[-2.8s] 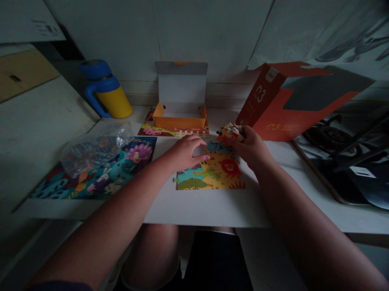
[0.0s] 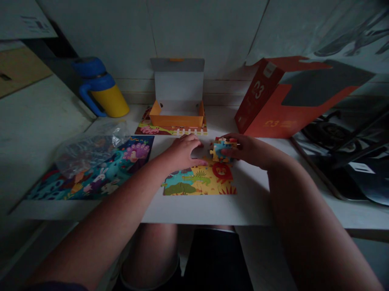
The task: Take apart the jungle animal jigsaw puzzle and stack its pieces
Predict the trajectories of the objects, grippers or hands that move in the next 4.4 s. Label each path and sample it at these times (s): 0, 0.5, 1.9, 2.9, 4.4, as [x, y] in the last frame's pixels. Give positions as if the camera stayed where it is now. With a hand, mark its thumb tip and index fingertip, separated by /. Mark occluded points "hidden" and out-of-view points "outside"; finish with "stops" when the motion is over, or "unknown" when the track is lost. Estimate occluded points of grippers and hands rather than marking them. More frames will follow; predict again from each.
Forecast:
stack of jigsaw pieces: [223, 150] [220, 151] [203, 208] [203, 162] [208, 144]
jungle animal jigsaw puzzle: [200, 179] [200, 179] [200, 179] [190, 160] [202, 164]
left hand: [206, 165]/[203, 150] [206, 165]/[204, 151] [184, 144]/[180, 150] [181, 159]/[176, 146] [190, 156]/[186, 145]
right hand: [221, 151]/[219, 144] [219, 156]/[219, 144] [228, 231]/[193, 198] [204, 162]/[197, 153] [207, 145]/[210, 134]

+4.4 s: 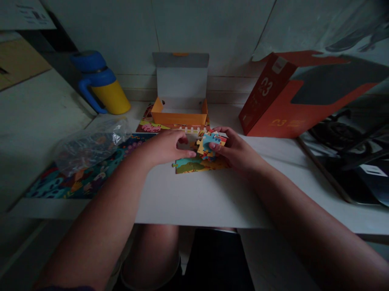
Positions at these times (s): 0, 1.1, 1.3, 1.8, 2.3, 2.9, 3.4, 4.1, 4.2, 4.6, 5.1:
stack of jigsaw pieces: [212, 143] [210, 144] [209, 142] [209, 142] [210, 145] [231, 133] [230, 137] [212, 147] [211, 148] [211, 149] [213, 146]
jungle animal jigsaw puzzle: [201, 162] [201, 162] [201, 162] [201, 162] [201, 162] [212, 156] [209, 157] [208, 165] stops
left hand: [193, 155]/[189, 144] [196, 163]/[194, 157] [200, 157]/[189, 147] [204, 151]/[197, 141] [202, 154]/[206, 138] [202, 175]/[202, 143] [195, 163]/[192, 142] [195, 152]/[190, 139] [194, 149]/[191, 138] [196, 147]/[196, 140] [192, 163]/[189, 154]
right hand: [211, 144]/[214, 133] [207, 147]/[209, 135] [206, 146]/[208, 133] [202, 153]/[206, 128] [202, 155]/[206, 131] [221, 136]/[228, 129] [219, 141]/[225, 133] [206, 155]/[206, 142] [205, 158]/[206, 143] [205, 162]/[205, 140] [205, 154]/[210, 142]

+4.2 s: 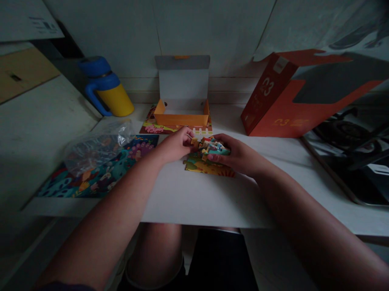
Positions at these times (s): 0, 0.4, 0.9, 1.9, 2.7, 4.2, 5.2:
stack of jigsaw pieces: [213, 148] [213, 150] [215, 146] [215, 147] [237, 131] [234, 131] [221, 147]
left hand: [196, 149]/[193, 139] [198, 148]/[198, 141] [195, 164]/[191, 154] [199, 162]/[198, 152] [208, 161]/[203, 143] [212, 168]/[204, 152] [195, 148]/[196, 141]
right hand: [207, 158]/[208, 143] [207, 162]/[207, 141] [207, 155]/[212, 143] [206, 153]/[212, 141] [229, 131]/[236, 125] [224, 134]/[234, 125] [214, 153]/[216, 139]

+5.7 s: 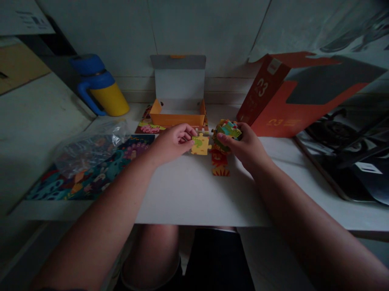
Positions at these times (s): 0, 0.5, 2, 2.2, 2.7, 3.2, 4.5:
stack of jigsaw pieces: [227, 134] [213, 143] [224, 139] [223, 140] [219, 143] [225, 138] [207, 149]
jungle animal jigsaw puzzle: [220, 163] [220, 163] [208, 170] [203, 165] [202, 165] [201, 164] hidden
left hand: [194, 144]/[195, 138] [201, 151]/[200, 145] [207, 164]/[206, 147] [205, 156]/[203, 140] [202, 146]/[201, 134] [201, 176]/[200, 159] [190, 139]/[194, 137]
right hand: [217, 135]/[227, 128] [206, 147]/[212, 134] [219, 138]/[221, 129] [218, 140]/[219, 131] [214, 143]/[217, 133] [219, 135]/[223, 130] [198, 165]/[206, 137]

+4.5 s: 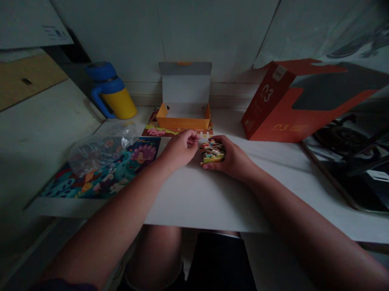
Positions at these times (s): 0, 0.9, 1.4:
stack of jigsaw pieces: [212, 152] [225, 151] [226, 161]
clear plastic bag: [101, 148] [193, 112] [219, 119]
left hand: [195, 142]/[199, 140] [169, 113]/[174, 108] [195, 131]/[200, 128]
right hand: [203, 168]/[210, 140] [227, 168]/[221, 139] [237, 170]/[209, 136]

